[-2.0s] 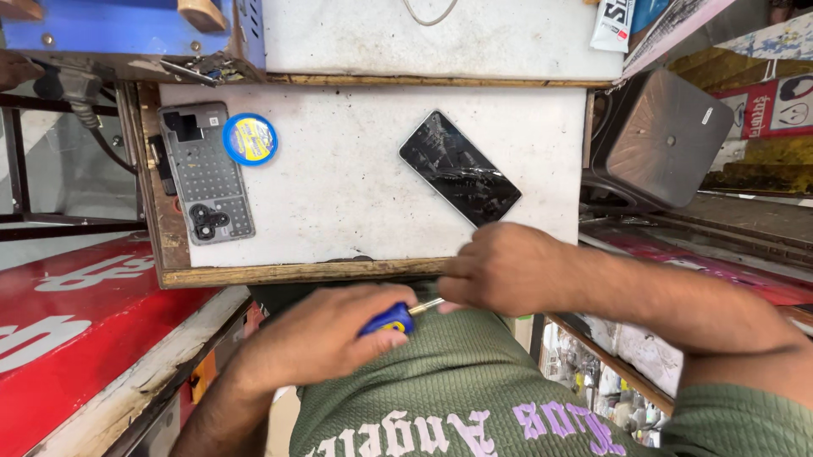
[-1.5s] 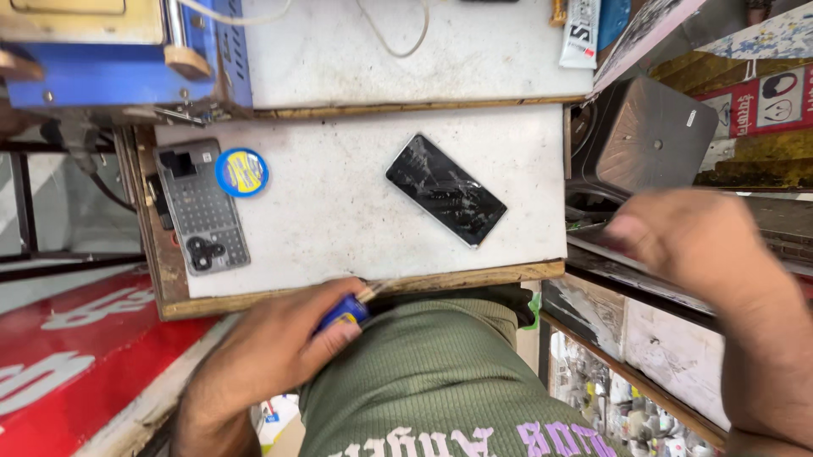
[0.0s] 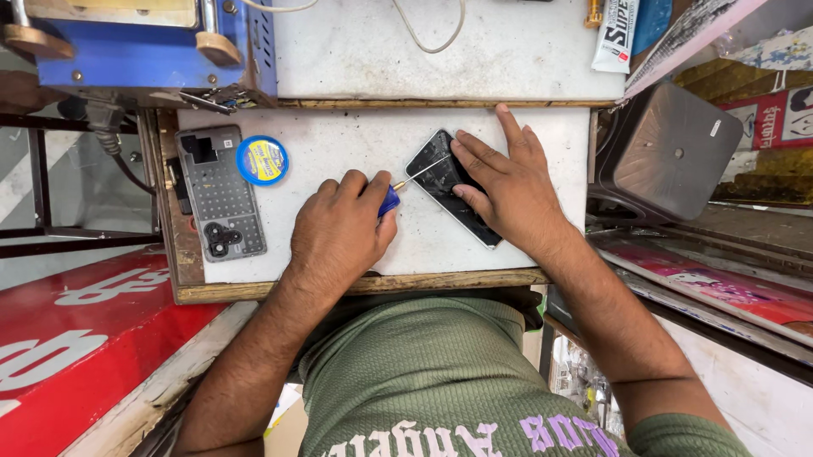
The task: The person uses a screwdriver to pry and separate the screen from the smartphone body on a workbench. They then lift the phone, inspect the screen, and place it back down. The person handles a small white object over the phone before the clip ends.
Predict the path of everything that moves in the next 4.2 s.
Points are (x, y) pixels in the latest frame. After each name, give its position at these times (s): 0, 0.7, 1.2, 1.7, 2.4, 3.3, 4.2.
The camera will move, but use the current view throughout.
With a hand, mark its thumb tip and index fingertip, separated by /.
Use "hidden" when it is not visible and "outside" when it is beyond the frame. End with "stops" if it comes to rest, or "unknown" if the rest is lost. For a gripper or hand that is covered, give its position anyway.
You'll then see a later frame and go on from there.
blue electric screwdriver: (387, 201) (390, 197) (391, 192) (397, 190) (362, 264) (379, 231) (388, 223)
left hand: (391, 218)/(382, 176) (392, 212)/(380, 172) (393, 206)/(380, 166) (401, 204)/(387, 164) (373, 275)/(372, 229) (382, 246)/(378, 206) (394, 236)/(384, 198)
right hand: (455, 197)/(454, 146) (455, 197)/(457, 148) (455, 197)/(457, 148) (458, 196)/(459, 149) (438, 242)/(433, 192) (720, 188)/(713, 153) (694, 173)/(695, 133)

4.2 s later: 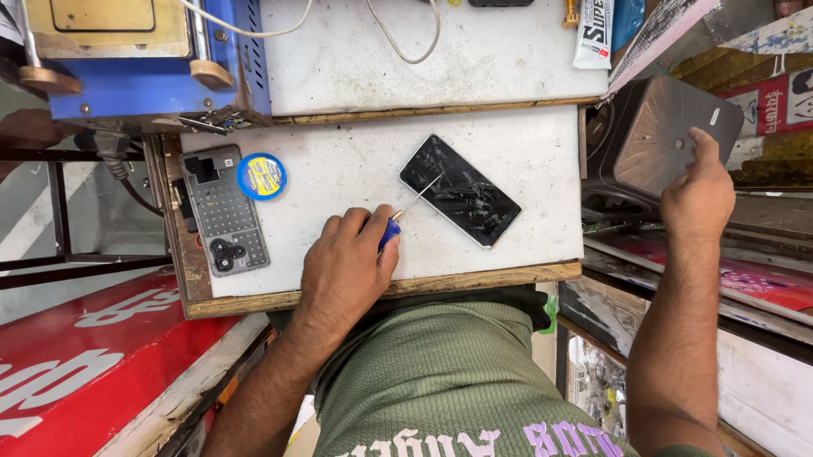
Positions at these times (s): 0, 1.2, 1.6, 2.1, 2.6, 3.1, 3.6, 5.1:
blue electric screwdriver: (389, 231) (420, 246) (418, 243) (412, 243) (421, 234) (408, 238) (415, 302) (387, 242)
black-screened smartphone: (460, 190) (460, 190) (460, 190) (458, 188) (456, 187) (454, 185) (459, 186) (445, 179)
left hand: (395, 243)/(384, 207) (421, 261)/(418, 222) (423, 254)/(413, 219) (419, 255)/(411, 217) (427, 246)/(414, 211) (413, 250)/(397, 215) (424, 315)/(432, 276) (393, 253)/(382, 219)
right hand: (694, 163)/(691, 123) (698, 185)/(725, 162) (615, 180)/(607, 172) (480, 226)/(483, 196) (482, 220)/(491, 191) (485, 215)/(491, 189) (476, 259)/(469, 248) (445, 225)/(452, 172)

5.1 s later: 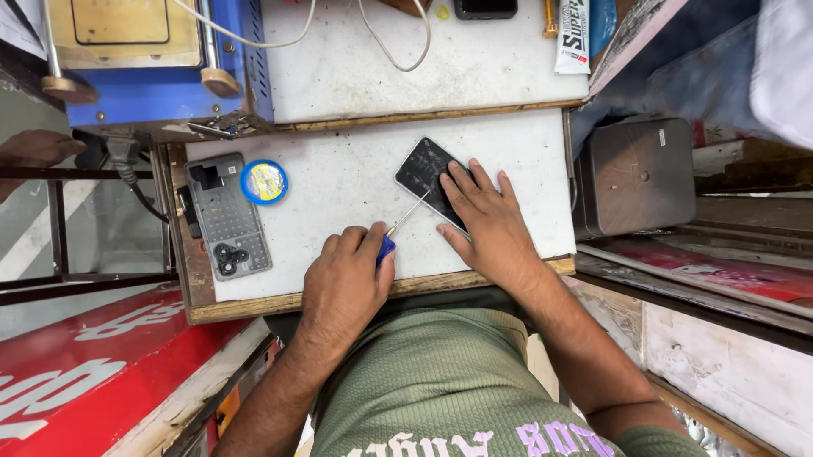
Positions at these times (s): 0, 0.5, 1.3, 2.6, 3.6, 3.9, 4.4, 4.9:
blue electric screwdriver: (385, 246) (386, 245) (372, 236) (396, 225) (388, 215) (395, 223) (389, 215) (383, 213)
left hand: (391, 256)/(379, 224) (394, 255)/(376, 223) (381, 245)/(359, 215) (401, 233)/(383, 201) (395, 224)/(374, 194) (399, 230)/(382, 199) (397, 225)/(378, 193) (393, 222)/(372, 192)
right hand: (441, 230)/(446, 178) (443, 227)/(445, 181) (444, 229)/(445, 181) (472, 229)/(480, 180) stops

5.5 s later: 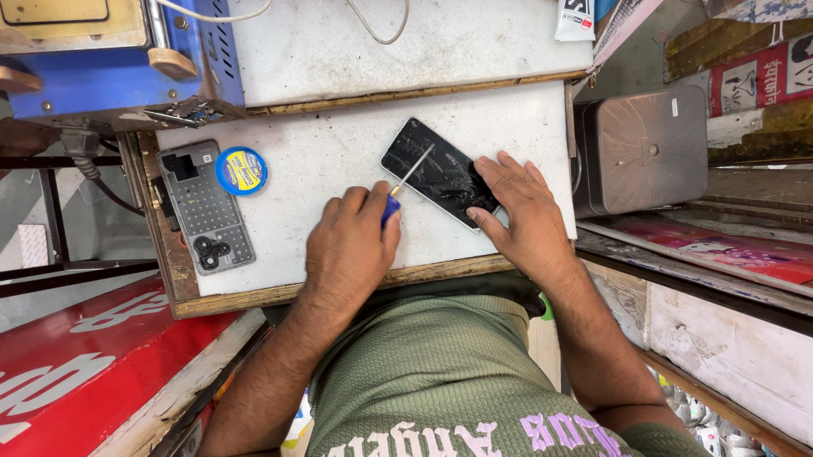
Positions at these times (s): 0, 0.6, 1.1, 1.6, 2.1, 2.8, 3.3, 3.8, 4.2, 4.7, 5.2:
blue electric screwdriver: (390, 207) (413, 223) (405, 223) (410, 229) (416, 240) (402, 234) (405, 243) (404, 237) (413, 246) (403, 242) (412, 259)
left hand: (399, 218)/(380, 185) (418, 235)/(407, 200) (413, 238)/(401, 201) (413, 244)/(405, 208) (418, 250)/(410, 214) (409, 249)/(399, 214) (409, 258)/(403, 220) (409, 248)/(398, 212) (414, 257)/(408, 221) (409, 261)/(401, 224) (414, 267)/(408, 230)

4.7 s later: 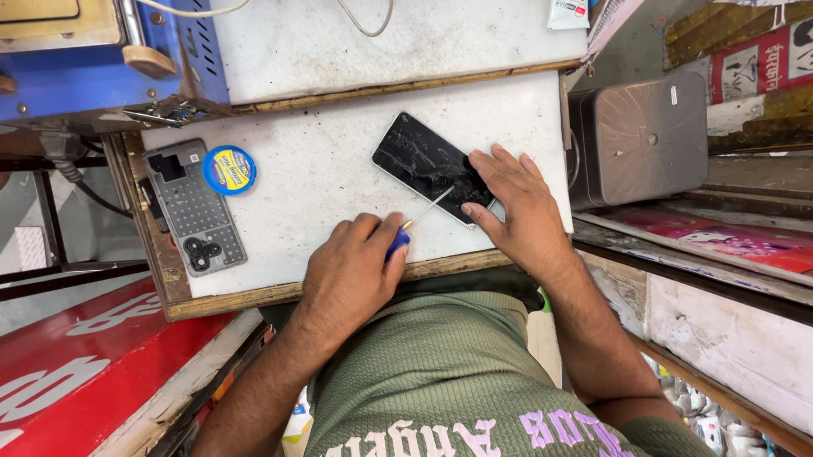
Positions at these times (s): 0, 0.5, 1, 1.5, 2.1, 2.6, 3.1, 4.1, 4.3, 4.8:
blue electric screwdriver: (399, 239) (408, 255) (354, 211) (366, 204) (379, 215) (359, 202) (379, 226) (364, 225) (369, 230) (361, 225)
left hand: (405, 258)/(396, 220) (411, 264)/(403, 226) (363, 220)/(345, 184) (374, 214)/(358, 181) (384, 229)/(372, 192) (370, 213)/(351, 179) (381, 237)/(372, 198) (371, 235)/(355, 202) (374, 241)/(360, 208) (369, 237)/(352, 204)

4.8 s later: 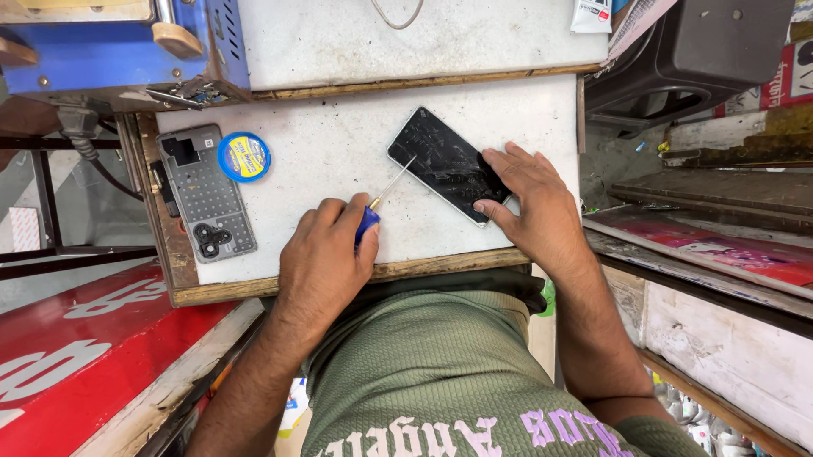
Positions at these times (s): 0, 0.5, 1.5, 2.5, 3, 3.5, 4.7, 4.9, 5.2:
blue electric screwdriver: (368, 220) (385, 221) (431, 247) (429, 286) (420, 194) outside outside stops
black-screened smartphone: (451, 165) (451, 164) (443, 166) (452, 167) (452, 167) (448, 168) (401, 119) stops
left hand: (376, 231)/(360, 198) (390, 233)/(375, 198) (433, 259)/(426, 220) (438, 299)/(446, 263) (436, 210)/(434, 137) outside (375, 102)/(401, 96) (378, 108)/(401, 103) (378, 117)/(400, 102)
right hand: (474, 211)/(485, 154) (473, 210)/(485, 154) (497, 194)/(493, 171) (572, 192)/(562, 200) (609, 156)/(606, 163) (447, 203)/(464, 125) (430, 77)/(362, 93) (432, 80)/(365, 98) (438, 85)/(372, 104)

